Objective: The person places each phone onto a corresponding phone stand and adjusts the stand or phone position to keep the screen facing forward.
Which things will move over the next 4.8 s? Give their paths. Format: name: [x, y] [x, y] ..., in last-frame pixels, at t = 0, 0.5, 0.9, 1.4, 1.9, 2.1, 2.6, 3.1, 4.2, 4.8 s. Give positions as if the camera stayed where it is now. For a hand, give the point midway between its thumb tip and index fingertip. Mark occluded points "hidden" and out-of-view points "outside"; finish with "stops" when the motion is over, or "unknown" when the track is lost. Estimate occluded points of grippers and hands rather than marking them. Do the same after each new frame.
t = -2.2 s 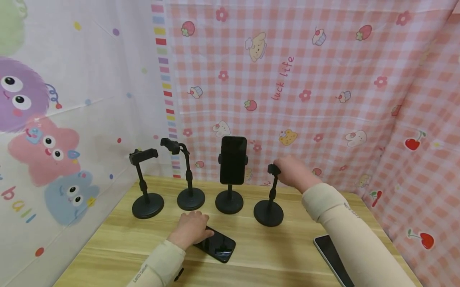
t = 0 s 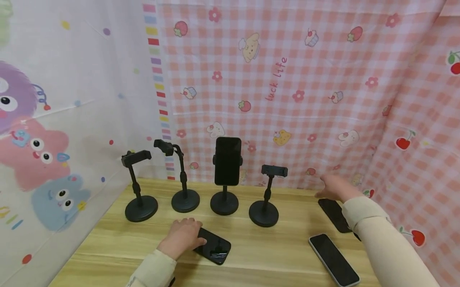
black smartphone: [336, 215] [336, 215] [336, 215] [336, 215] [334, 214] [335, 214] [334, 217] [334, 218] [339, 225] [342, 221]
left hand: [203, 230] [200, 234] [200, 235] [200, 236] [201, 238] [202, 238] [204, 240] [206, 241] [208, 239] [210, 239]

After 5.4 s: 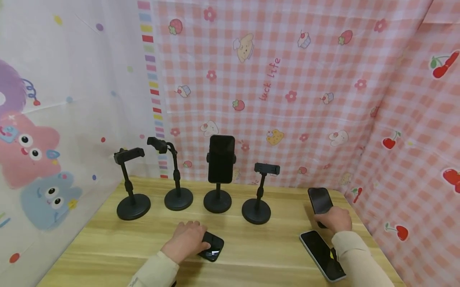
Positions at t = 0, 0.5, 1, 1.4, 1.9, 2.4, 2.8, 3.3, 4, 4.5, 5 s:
black smartphone: [322, 207] [310, 201] [303, 196] [300, 199] [300, 198] [300, 190] [297, 184] [290, 175] [270, 168] stops
left hand: [207, 235] [208, 233] [210, 232] [212, 232] [217, 224] [225, 214] [232, 204] [242, 193] [251, 173] [255, 170] [257, 172]
right hand: [317, 215] [304, 210] [295, 206] [295, 208] [294, 207] [293, 200] [289, 194] [282, 187] [263, 181] stops

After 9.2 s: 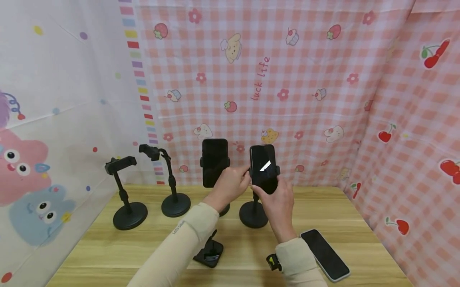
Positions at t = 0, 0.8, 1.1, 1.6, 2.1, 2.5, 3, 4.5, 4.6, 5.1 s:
right hand: [262, 180] [264, 168] [262, 168] stops

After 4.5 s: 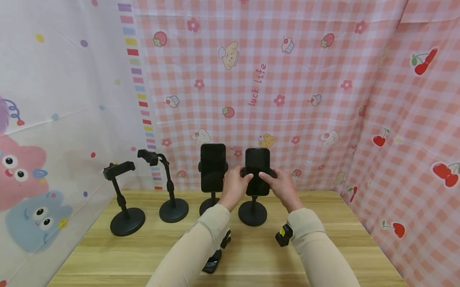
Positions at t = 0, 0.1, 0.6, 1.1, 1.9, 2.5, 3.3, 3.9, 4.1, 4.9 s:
left hand: [248, 170] [248, 170] [248, 169] [248, 169] [248, 170] [248, 181] [244, 188] [242, 204] [239, 212] [218, 231]
right hand: [257, 170] [257, 170] [257, 171] [258, 171] [258, 173] [262, 182] [265, 190] [267, 200] [267, 205] [270, 233]

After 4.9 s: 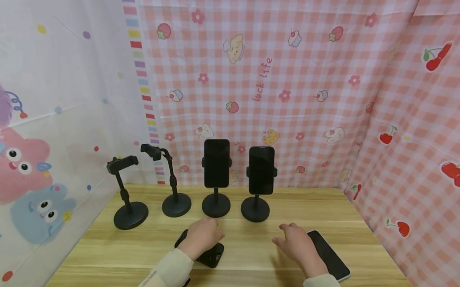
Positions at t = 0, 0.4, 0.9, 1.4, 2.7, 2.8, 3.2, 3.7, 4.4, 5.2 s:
black phone stand with curved neck: [172, 181] [172, 181] [172, 181] [172, 181] [172, 181] [172, 181] [174, 181] [177, 183] [183, 185] [184, 186]
left hand: [221, 227] [208, 233] [188, 225] [172, 216] [172, 173] [173, 171] [176, 171] [178, 173] [184, 176] [184, 176]
right hand: [273, 229] [276, 240] [276, 245] [275, 247] [275, 251] stops

